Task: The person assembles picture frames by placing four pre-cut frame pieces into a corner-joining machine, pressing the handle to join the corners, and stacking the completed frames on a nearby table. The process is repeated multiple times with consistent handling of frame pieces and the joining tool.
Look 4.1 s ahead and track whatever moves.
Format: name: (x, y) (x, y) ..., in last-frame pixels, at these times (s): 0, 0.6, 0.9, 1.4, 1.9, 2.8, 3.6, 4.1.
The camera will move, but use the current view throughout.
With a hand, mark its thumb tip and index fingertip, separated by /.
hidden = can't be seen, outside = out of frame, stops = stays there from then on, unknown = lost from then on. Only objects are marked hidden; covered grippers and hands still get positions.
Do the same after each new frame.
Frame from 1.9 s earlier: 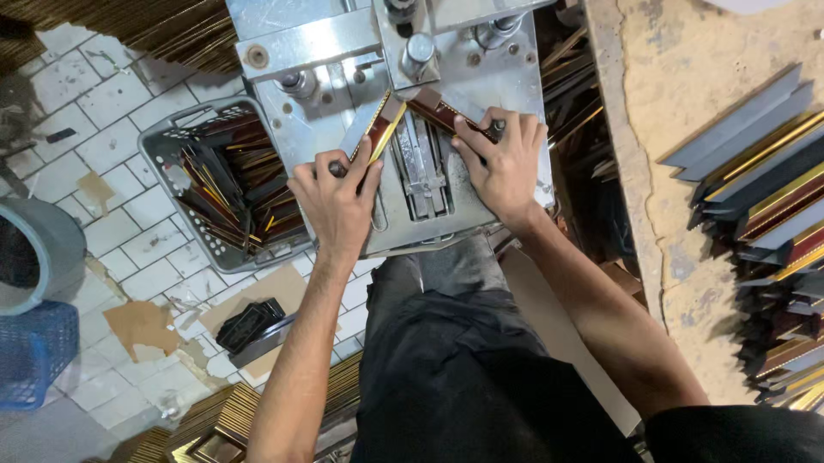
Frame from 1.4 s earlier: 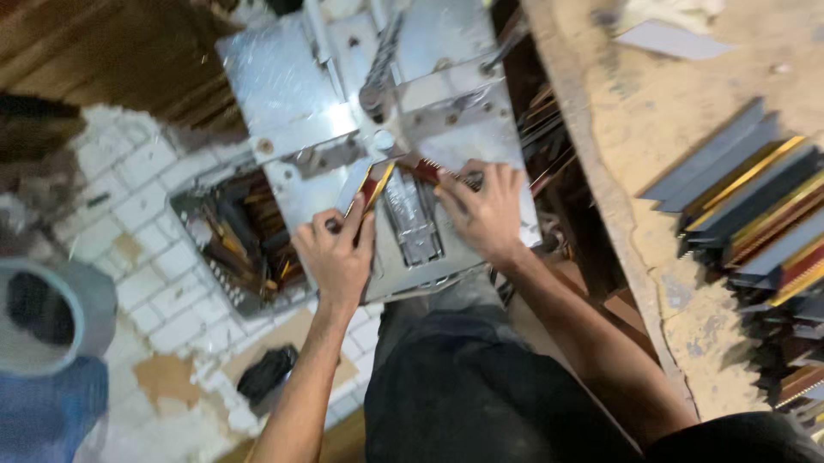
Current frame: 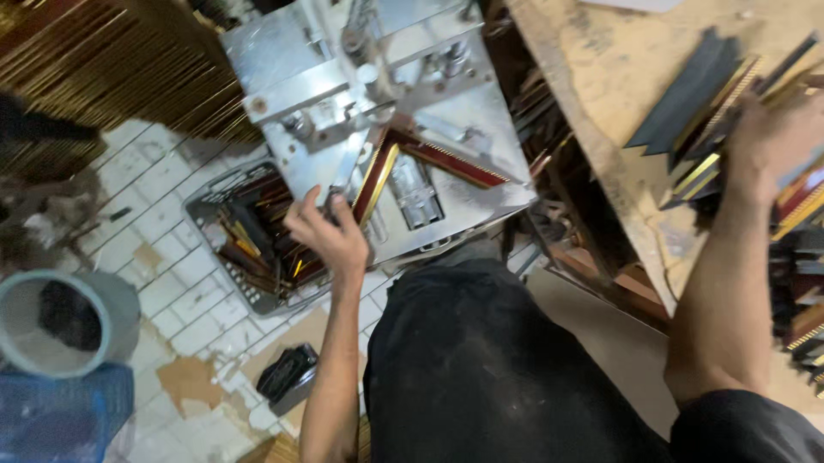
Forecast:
red and gold frame strip: (375, 177) (375, 177) (375, 177) (375, 177) (375, 177) hidden (407, 256) (413, 301)
red and gold frame strip: (447, 159) (447, 159) (447, 159) (447, 159) (447, 159) (443, 252) (357, 152) (377, 240)
red and gold frame strip: hidden (507, 296) (498, 344) (364, 199) (368, 168) (394, 201) (430, 139) (447, 202)
red and gold frame strip: hidden (514, 276) (483, 284) (427, 158) (458, 171) hidden (461, 232) (482, 274)
left hand: (339, 197)/(315, 187) (492, 274)/(517, 269) (469, 324)/(459, 307) (347, 238)/(335, 221) (377, 185)/(363, 173) (436, 245)/(435, 223) (380, 180)/(365, 164) (360, 207)/(339, 189)
right hand: (749, 83)/(797, 70) (510, 231)/(487, 228) (503, 298)/(477, 295) (445, 184)/(432, 154) (471, 194)/(470, 174) (447, 190)/(434, 173) (434, 153)/(435, 134) (426, 207)/(420, 189)

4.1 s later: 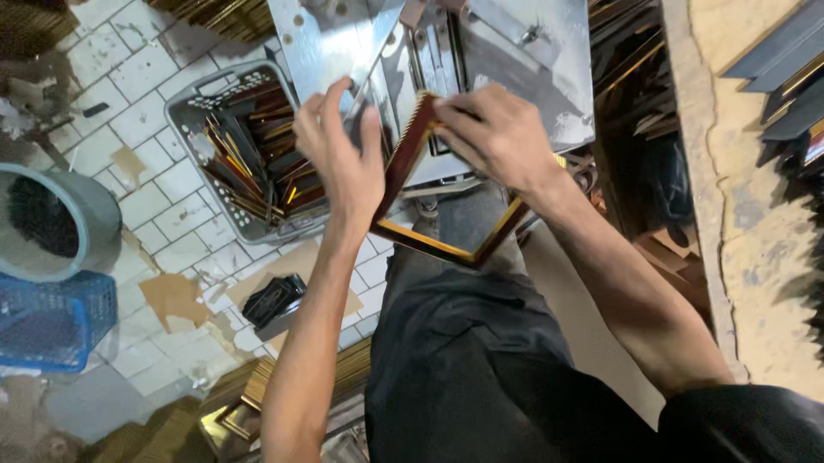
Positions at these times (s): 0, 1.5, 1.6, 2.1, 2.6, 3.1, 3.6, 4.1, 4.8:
red and gold frame strip: hidden hidden hidden outside (680, 121) (517, 184) (416, 112) (394, 66) (393, 86)
red and gold frame strip: hidden hidden hidden hidden hidden (514, 118) (515, 77) (482, 42) (496, 62)
left hand: (375, 122)/(351, 95) (403, 131)/(386, 97) (396, 130)/(380, 99) (394, 130)/(379, 106) (400, 111)/(393, 86) (486, 146)/(510, 141) (404, 142)/(382, 118) (404, 97)/(386, 75) (358, 115)/(323, 89)
right hand: (456, 132)/(452, 108) outside outside (795, 52)/outside (822, 19)/outside (534, 158)/(512, 137) (532, 122)/(537, 92) (492, 81)/(490, 49) (750, 24)/outside

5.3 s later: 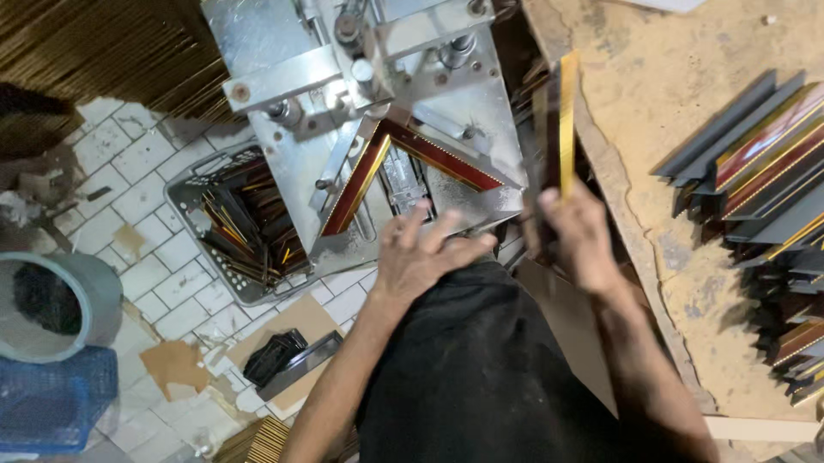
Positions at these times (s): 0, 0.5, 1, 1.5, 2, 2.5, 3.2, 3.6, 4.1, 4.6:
red and gold frame strip: (357, 180) (357, 180) (370, 221) (368, 228) (368, 228) (379, 239) (395, 257) (385, 274) (361, 249) hidden
red and gold frame strip: (444, 156) (444, 156) (421, 182) (407, 200) (407, 200) (440, 234) (349, 154) (357, 172) (405, 194) hidden
red and gold frame strip: (546, 154) (319, 227) (352, 191) (363, 146) (365, 158) (373, 176) (431, 139) (438, 142) (487, 222) hidden
red and gold frame strip: (566, 135) (486, 179) (424, 200) (418, 203) (427, 136) (439, 164) (453, 238) (442, 266) (431, 295) hidden
left hand: (458, 235)/(471, 233) (355, 254)/(322, 245) (343, 226)/(331, 209) (364, 172)/(352, 157) (373, 184)/(357, 169) (418, 213)/(414, 189) (376, 180)/(362, 167) (367, 178)/(347, 157) (355, 231)/(334, 211) (376, 167)/(361, 155)
right hand: (549, 194)/(538, 188) (503, 221)/(500, 178) (462, 203)/(440, 177) (451, 214)/(448, 196) (443, 163)/(439, 140) (439, 171)/(446, 159) (443, 164)/(442, 147) (447, 183)/(432, 158) (462, 191)/(470, 170) (444, 160)/(450, 143)

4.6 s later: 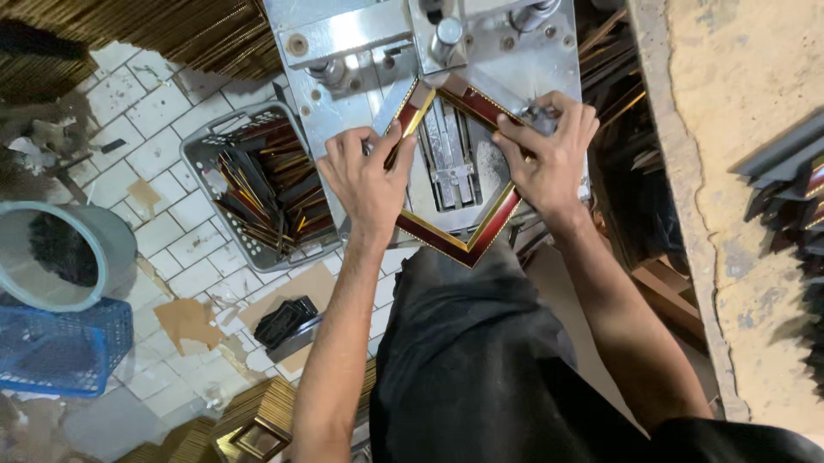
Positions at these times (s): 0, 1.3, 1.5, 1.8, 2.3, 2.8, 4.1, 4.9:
red and gold picture frame: (453, 170) outside outside outside outside outside outside hidden
red and gold frame strip: hidden outside outside outside (484, 251) (394, 170) (400, 142) (400, 142)
red and gold frame strip: hidden hidden hidden outside (508, 212) (502, 153) (491, 133) (491, 133)
red and gold frame strip: hidden hidden hidden hidden hidden hidden (782, 121) (760, 142)
red and gold frame strip: hidden hidden hidden hidden hidden hidden outside (795, 149)
left hand: (414, 138)/(399, 124) (372, 177)/(359, 167) (372, 174)/(359, 163) (379, 174)/(369, 158) (464, 235)/(468, 227) (402, 194)/(383, 172) (382, 174)/(353, 153) (434, 180)/(451, 162)
right hand: (490, 135)/(499, 117) (792, 167)/outside outside outside (521, 208)/(508, 203) (519, 183)/(521, 157) (773, 134)/outside (738, 158)/(768, 138)

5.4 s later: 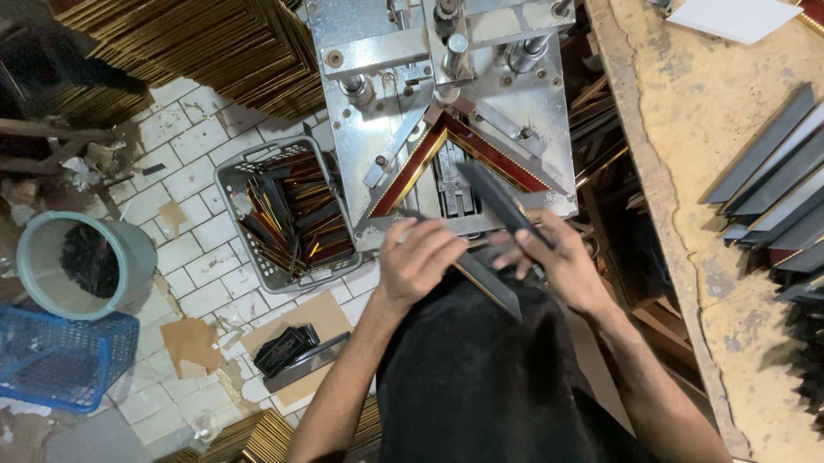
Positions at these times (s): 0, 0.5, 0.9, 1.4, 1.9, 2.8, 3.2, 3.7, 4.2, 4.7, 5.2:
red and gold frame strip: (409, 167) (413, 223) (418, 223) (418, 223) (425, 231) (439, 247) (402, 236) hidden hidden hidden hidden
red and gold frame strip: (496, 154) (467, 183) (486, 211) (486, 211) (478, 237) (421, 148) (441, 177) hidden hidden hidden hidden
red and gold frame strip: (476, 277) (409, 169) (418, 147) (417, 154) (435, 171) (487, 139) (518, 234) hidden hidden hidden hidden
red and gold frame strip: (505, 208) (469, 198) (504, 156) (486, 141) (489, 175) (495, 237) (466, 288) hidden hidden hidden hidden
red and gold picture frame: hidden hidden hidden hidden hidden hidden hidden (486, 195) (463, 175) (469, 178) (651, 201)
left hand: (445, 244)/(453, 235) (390, 205)/(385, 184) (415, 176)/(409, 153) (422, 168)/(414, 148) (434, 233)/(441, 213) (420, 179)/(399, 158) (408, 279)/(410, 272) (452, 178)/(431, 146) (422, 168)/(410, 152) (424, 166)/(412, 151) (364, 196)/(360, 175)
right hand: (523, 231)/(515, 215) (506, 222)/(492, 189) (517, 188)/(516, 163) (490, 163)/(490, 140) (489, 190)/(470, 162) (496, 167)/(493, 138) (466, 192)/(454, 164) (506, 242)/(541, 240) (491, 161)/(495, 139) (490, 169)/(493, 146) (591, 266)/(607, 278)

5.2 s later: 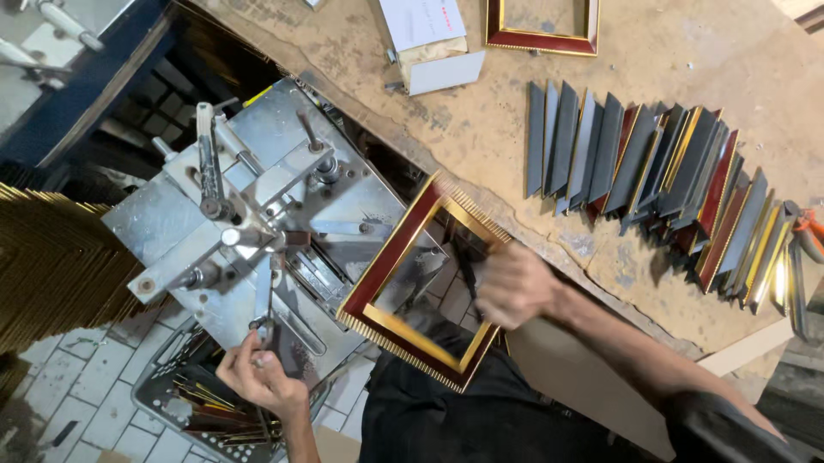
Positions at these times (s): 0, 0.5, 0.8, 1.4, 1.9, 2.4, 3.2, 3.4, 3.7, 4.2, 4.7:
red and gold picture frame: (429, 280) (551, 39) stops
red and gold frame strip: (536, 139) (536, 139) (549, 128) (562, 166) (405, 362) (304, 304) (286, 277) (288, 273) (289, 299) stops
red and gold frame strip: (551, 135) (551, 135) (557, 129) (609, 91) (358, 303) (354, 259) (329, 239) (329, 236) (346, 249) stops
red and gold frame strip: hidden hidden hidden hidden hidden hidden (542, 136) (542, 136) (542, 136) (547, 146) (377, 339)
red and gold frame strip: hidden hidden hidden hidden hidden hidden (554, 139) (554, 139) (554, 139) (557, 118) (398, 281)
left hand: (266, 350)/(254, 331) (267, 355)/(258, 345) (264, 346)/(254, 336) (307, 313)/(297, 308) (427, 352)/(414, 331) (319, 316)/(299, 325) (305, 291)/(285, 281) (302, 291)/(283, 281) (292, 323)/(265, 315) (263, 332)/(238, 332) (399, 323)/(400, 320)

